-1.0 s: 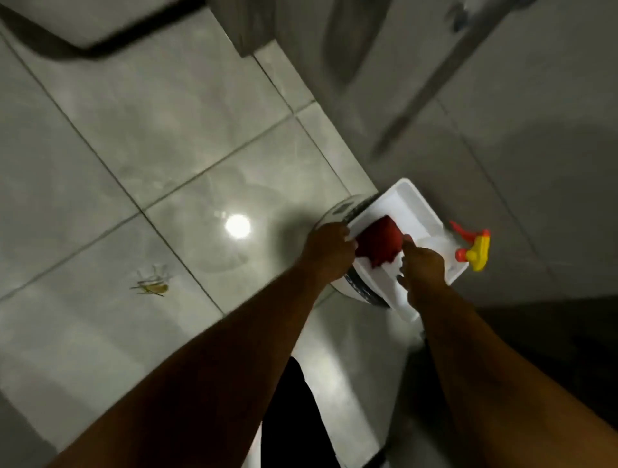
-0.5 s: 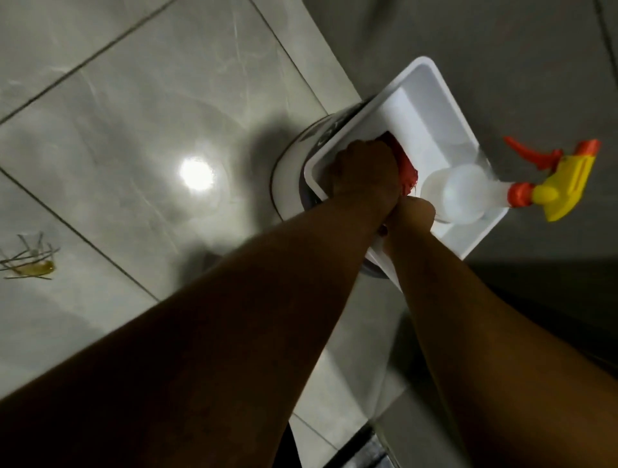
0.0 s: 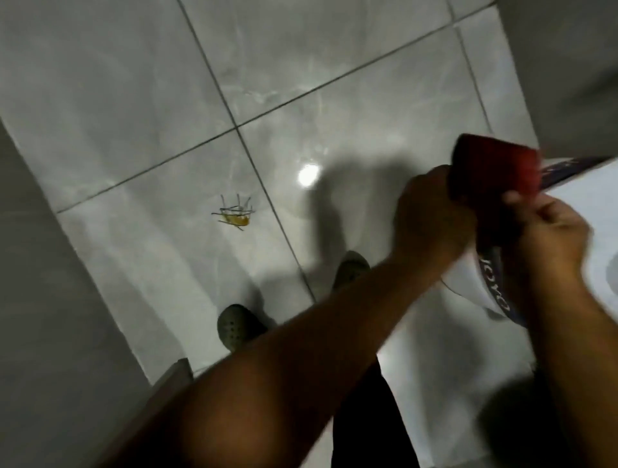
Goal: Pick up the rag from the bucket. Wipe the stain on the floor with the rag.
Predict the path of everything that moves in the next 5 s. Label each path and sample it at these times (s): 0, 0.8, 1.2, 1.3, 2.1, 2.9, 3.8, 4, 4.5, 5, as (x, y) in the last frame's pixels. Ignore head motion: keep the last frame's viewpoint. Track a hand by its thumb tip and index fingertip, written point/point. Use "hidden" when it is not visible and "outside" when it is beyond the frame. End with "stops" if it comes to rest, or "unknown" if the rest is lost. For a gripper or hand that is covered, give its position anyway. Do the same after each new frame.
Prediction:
red rag: (494, 178) (228, 232) (225, 223) (227, 220) (207, 210) (181, 230) (204, 243) (222, 194) (180, 226) (219, 212)
left hand: (466, 202)/(465, 188) (173, 254)/(158, 246) (170, 259)/(142, 244) (176, 253)/(147, 239) (180, 251)/(149, 239) (159, 255)/(131, 245) (154, 247)/(124, 236) (161, 245)/(133, 233) (155, 246)/(125, 233) (166, 246)/(139, 233)
right hand: (505, 196)/(500, 199) (234, 222)/(240, 221) (216, 237)/(222, 214) (215, 232)/(220, 209) (198, 226)/(199, 203) (186, 255)/(177, 234) (222, 269)/(208, 248) (221, 223)/(221, 188) (190, 259)/(180, 227) (191, 230)/(217, 202)

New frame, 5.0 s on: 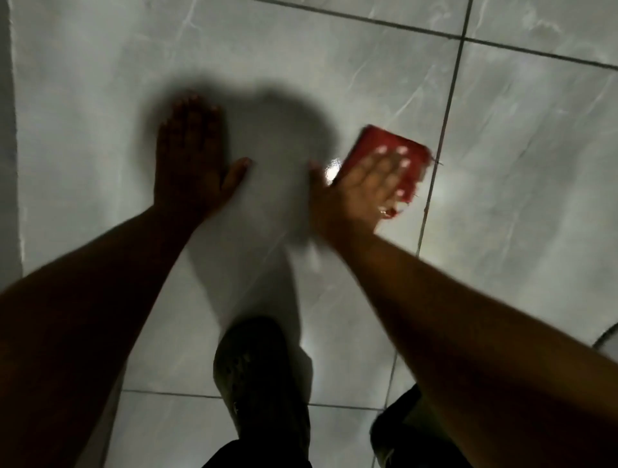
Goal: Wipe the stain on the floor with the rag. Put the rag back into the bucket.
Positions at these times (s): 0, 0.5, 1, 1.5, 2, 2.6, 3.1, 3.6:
red rag: (384, 169) (456, 171) (296, 201) (402, 134) (381, 180) (335, 209) (330, 215) outside
left hand: (246, 160)/(213, 106) (232, 156)/(192, 102) (222, 170)/(181, 116) (220, 168)/(175, 114) (210, 185)/(165, 133) (254, 204)/(238, 180) (299, 217)/(303, 207) unknown
right hand: (313, 165)/(381, 151) (397, 192)/(458, 161) (268, 260)/(285, 202) (336, 107)/(410, 111) (344, 234)/(378, 179) (332, 201)/(362, 175) (349, 220)/(347, 222) outside

